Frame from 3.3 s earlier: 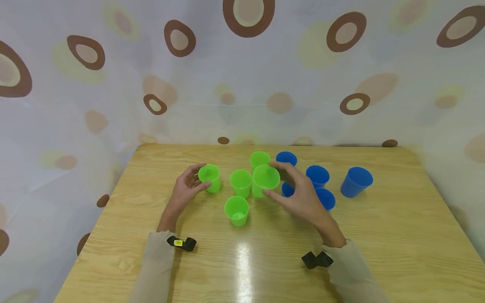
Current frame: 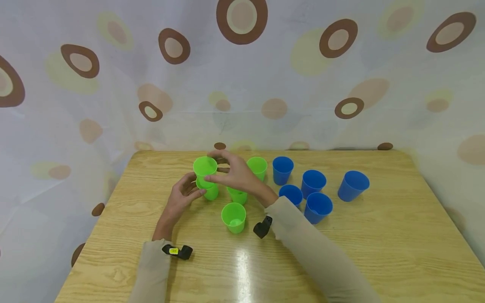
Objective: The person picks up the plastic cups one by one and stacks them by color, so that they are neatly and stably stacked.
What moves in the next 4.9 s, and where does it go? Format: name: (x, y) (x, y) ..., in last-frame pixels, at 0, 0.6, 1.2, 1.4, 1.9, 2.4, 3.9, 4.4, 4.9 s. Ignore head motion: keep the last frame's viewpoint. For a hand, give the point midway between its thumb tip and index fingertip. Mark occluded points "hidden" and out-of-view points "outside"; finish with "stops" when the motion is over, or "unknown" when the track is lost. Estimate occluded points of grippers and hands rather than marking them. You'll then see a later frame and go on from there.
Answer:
green plastic cup: (206, 172) (207, 181) stops
right hand: (215, 167) (215, 174) (220, 171) (223, 171) (232, 180) (238, 189) (241, 213) stops

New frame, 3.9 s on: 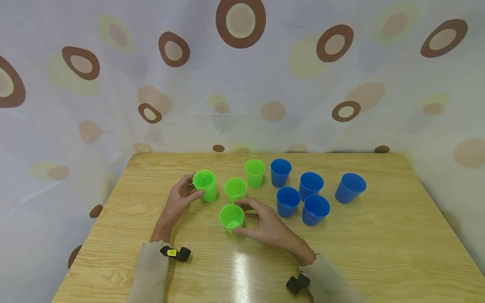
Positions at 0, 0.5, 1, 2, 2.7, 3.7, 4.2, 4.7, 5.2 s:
green plastic cup: (232, 219) (232, 218) (231, 219) (231, 215) (231, 199) (219, 176) (214, 169) (208, 164) (206, 163)
right hand: (240, 214) (239, 214) (238, 215) (240, 209) (239, 195) (227, 172) (223, 164) (217, 160) (216, 157)

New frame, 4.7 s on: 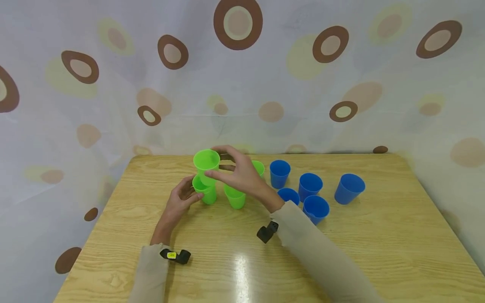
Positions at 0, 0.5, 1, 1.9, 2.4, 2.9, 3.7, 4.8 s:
green plastic cup: (207, 166) (205, 164) (203, 169) (203, 181) stops
right hand: (216, 161) (215, 159) (212, 163) (214, 168) (219, 169) (229, 172) (245, 176) (245, 184)

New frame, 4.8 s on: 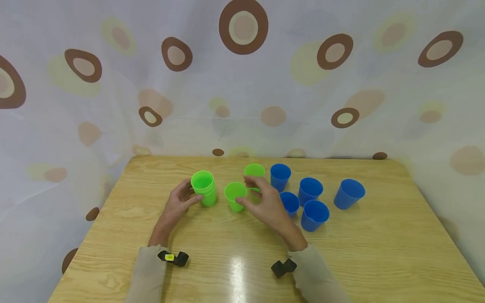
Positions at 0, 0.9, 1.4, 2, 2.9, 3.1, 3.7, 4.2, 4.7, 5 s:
green plastic cup: (236, 196) (236, 196) (235, 196) (235, 194) (234, 186) (232, 183) (225, 175) (220, 170) (215, 166) (213, 164)
right hand: (245, 187) (243, 190) (243, 190) (242, 189) (241, 181) (239, 178) (232, 170) (229, 165) (223, 161) (222, 159)

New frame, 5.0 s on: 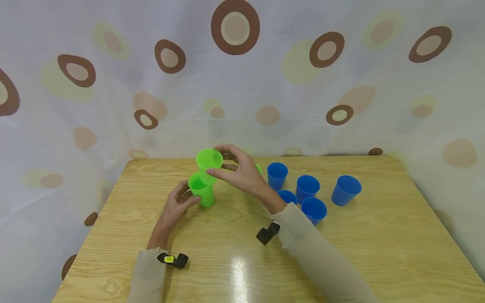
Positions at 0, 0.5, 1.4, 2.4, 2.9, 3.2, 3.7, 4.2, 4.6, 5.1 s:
green plastic cup: (210, 165) (201, 166) (199, 171) (199, 180) stops
right hand: (218, 160) (211, 160) (209, 166) (212, 171) (220, 169) (228, 167) (243, 163) (252, 165) (255, 168) (254, 171)

